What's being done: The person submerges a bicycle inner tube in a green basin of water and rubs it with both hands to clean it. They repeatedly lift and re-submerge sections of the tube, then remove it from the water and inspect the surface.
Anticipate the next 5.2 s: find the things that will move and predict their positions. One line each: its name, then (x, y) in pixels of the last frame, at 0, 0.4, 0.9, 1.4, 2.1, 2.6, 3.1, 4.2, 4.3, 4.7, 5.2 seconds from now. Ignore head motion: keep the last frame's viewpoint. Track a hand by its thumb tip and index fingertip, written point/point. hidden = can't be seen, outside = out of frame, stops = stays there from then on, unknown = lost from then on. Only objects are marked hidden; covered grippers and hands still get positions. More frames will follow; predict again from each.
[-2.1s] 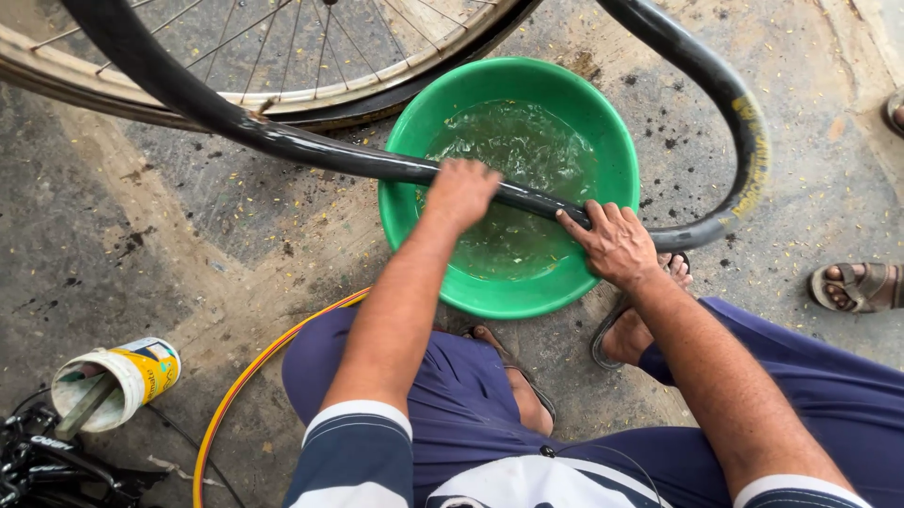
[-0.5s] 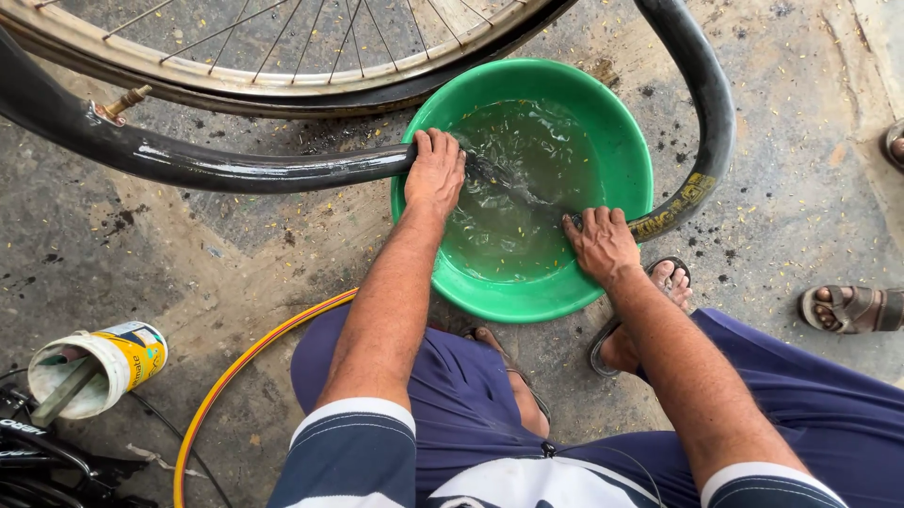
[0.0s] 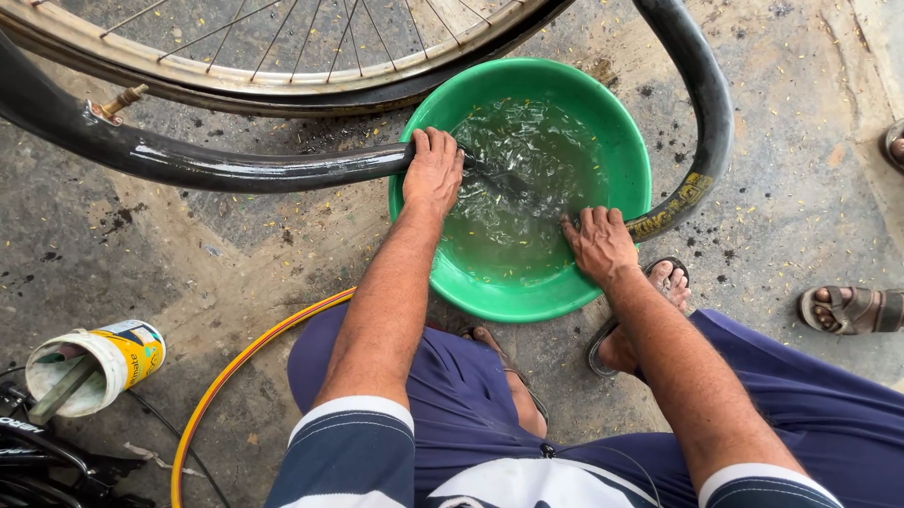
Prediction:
black bicycle inner tube: (501, 181) (502, 184) (502, 182) (503, 182) (505, 183) (507, 193) (477, 194) (510, 194) (519, 200) stops
left hand: (449, 171)/(458, 146) (448, 170)/(458, 145) (450, 171)/(460, 145) (453, 173)/(461, 147) (451, 169)/(461, 148) (454, 167)/(476, 154) (351, 170)/(368, 151) (443, 198)/(456, 175) (443, 200)/(455, 175) (443, 202)/(432, 180) (446, 204)/(436, 181)
right hand: (583, 237)/(565, 214) (583, 237)/(564, 214) (582, 238)/(565, 216) (583, 238)/(566, 213) (582, 239)/(564, 214) (587, 245)/(564, 214) (589, 204)/(608, 179) (585, 206)/(599, 184) (598, 199)/(609, 179) (601, 179)/(611, 174) (606, 180)/(614, 179)

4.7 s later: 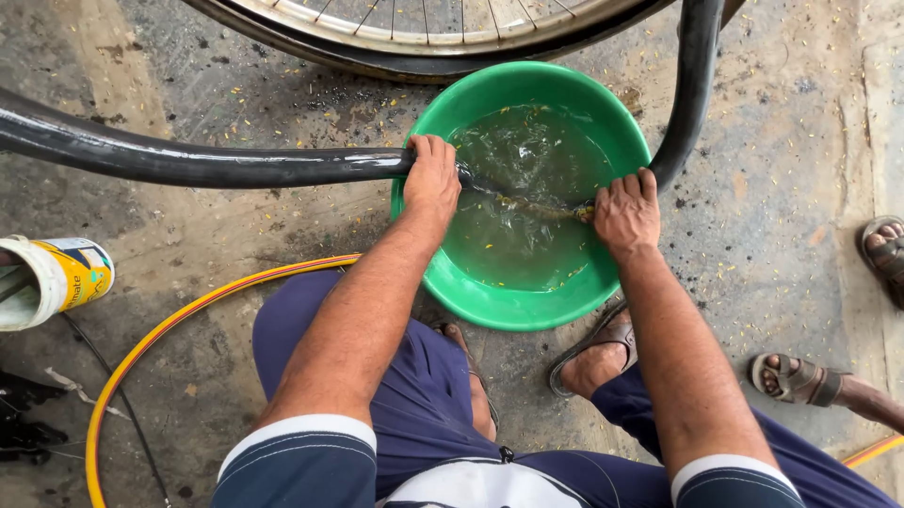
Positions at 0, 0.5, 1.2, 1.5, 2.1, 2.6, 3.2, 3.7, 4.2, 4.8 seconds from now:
black bicycle inner tube: (520, 205) (519, 204) (516, 205) (514, 201) (514, 203) (515, 203) (490, 124) outside outside outside
left hand: (442, 187)/(436, 163) (444, 190)/(440, 164) (441, 188)/(439, 161) (440, 187)/(439, 161) (442, 185)/(437, 163) (443, 184)/(441, 169) (461, 81)/(459, 86) outside outside outside
right hand: (598, 201)/(608, 199) (602, 203)/(609, 204) (599, 207)/(609, 205) (593, 210)/(607, 207) (594, 207)/(606, 207) (591, 208)/(604, 207) (586, 176)/(613, 136) outside outside (817, 72)/(861, 86)

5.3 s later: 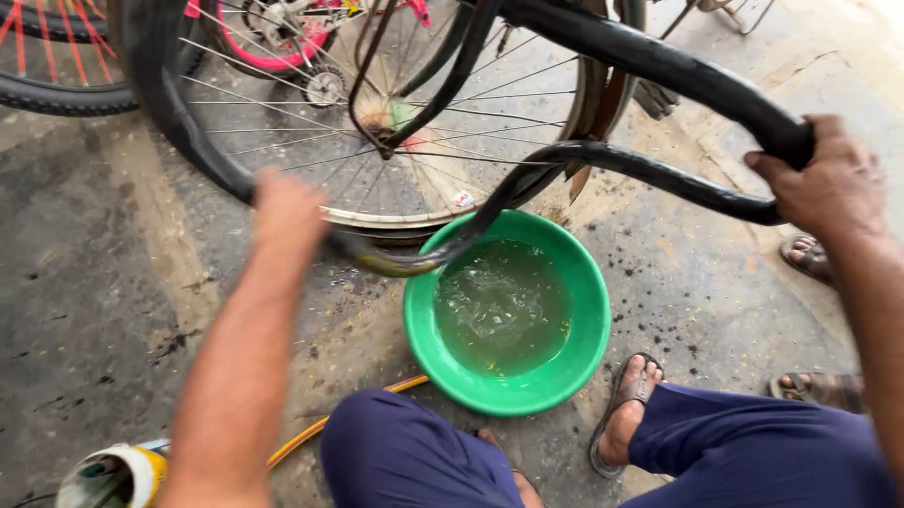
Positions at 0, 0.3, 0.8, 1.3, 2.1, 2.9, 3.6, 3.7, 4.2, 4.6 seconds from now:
black bicycle inner tube: (452, 247) (464, 207) (560, 154) (430, 234) (486, 329) (503, 309) stops
left hand: (315, 207)/(314, 213) (367, 259)/(353, 231) (481, 174)/(476, 171) (184, 305)/(181, 299) (449, 318)/(456, 263) (442, 311)/(457, 299) stops
right hand: (748, 164)/(804, 136) (751, 158)/(802, 129) (797, 138)/(852, 120) (645, 210)/(660, 187) (589, 355)/(551, 323) (577, 335)/(551, 323) (571, 339)/(551, 329) stops

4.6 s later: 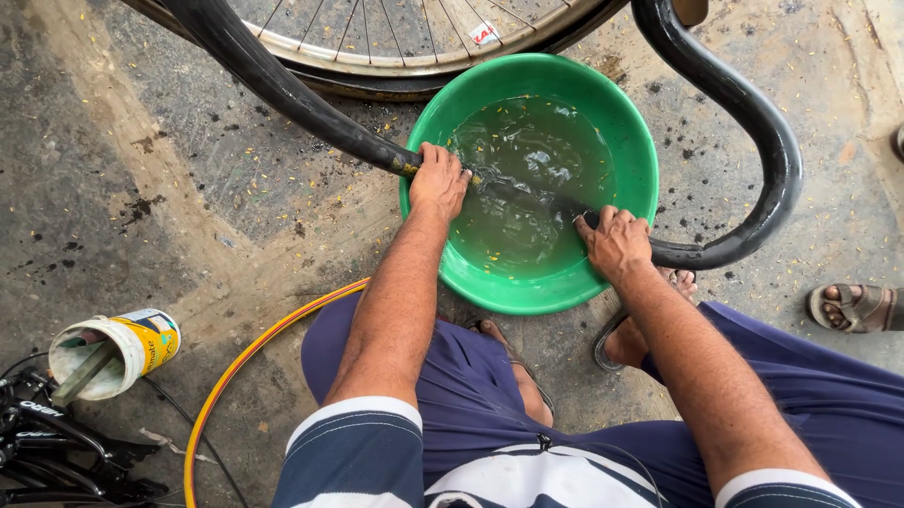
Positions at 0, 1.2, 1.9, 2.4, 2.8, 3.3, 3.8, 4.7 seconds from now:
black bicycle inner tube: (525, 195) (523, 189) (532, 213) (519, 198) stops
left hand: (456, 184)/(466, 168) (467, 184)/(473, 164) (506, 207)/(541, 201) (453, 169)/(462, 157) (453, 180)/(451, 157) stops
right hand: (595, 235)/(576, 217) (595, 236)/(577, 214) (566, 237)/(547, 207) (617, 234)/(581, 221) (591, 233)/(572, 216) stops

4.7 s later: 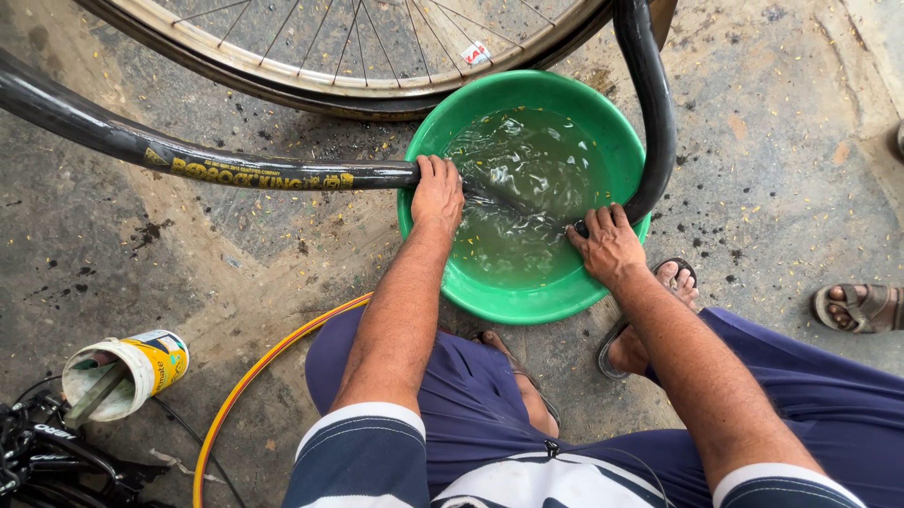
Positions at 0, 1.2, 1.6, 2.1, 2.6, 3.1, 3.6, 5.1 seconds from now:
black bicycle inner tube: (511, 207) (506, 145) outside outside outside (570, 45) outside (533, 238)
left hand: (452, 198)/(451, 168) (452, 97)/(452, 96) outside outside outside outside (450, 82)/(430, 18) (450, 253)/(473, 195)
right hand: (586, 244)/(568, 227) (587, 160)/(566, 133) outside (760, 126)/(810, 106) unknown

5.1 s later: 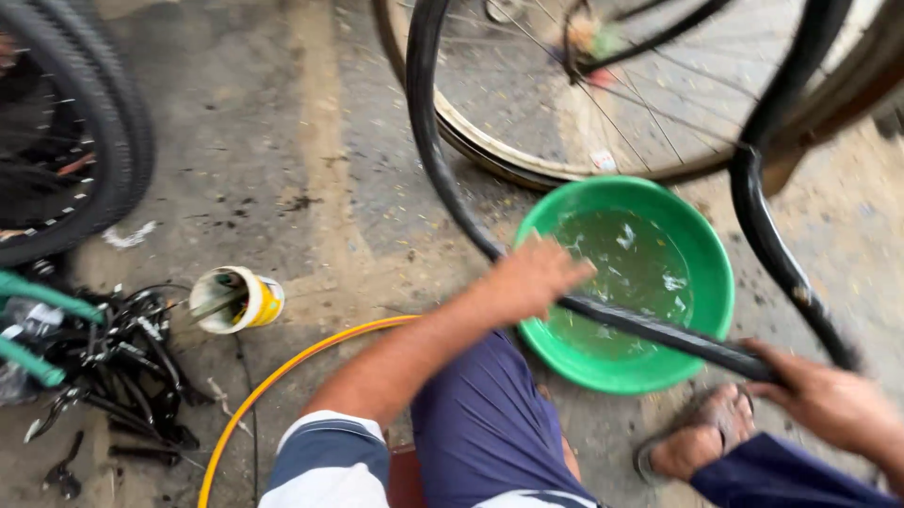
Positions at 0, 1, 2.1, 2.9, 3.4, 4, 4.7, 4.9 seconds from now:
black bicycle inner tube: (621, 320) (641, 312) (652, 311) (595, 264) (590, 263) (584, 291) (594, 299) (593, 295)
left hand: (552, 304)/(591, 264) (560, 255)/(575, 248) (543, 255)/(545, 241) (504, 241)/(513, 225) (481, 234)/(493, 220) (540, 266)/(544, 267) (540, 267)/(557, 262) (539, 269)/(557, 263)
right hand: (746, 389)/(744, 337) (829, 419)/(836, 385) (823, 401)/(776, 374) (686, 363)/(667, 338) (662, 347)/(645, 324) (659, 358)/(640, 324) (667, 351)/(649, 329) (662, 346)/(646, 327)

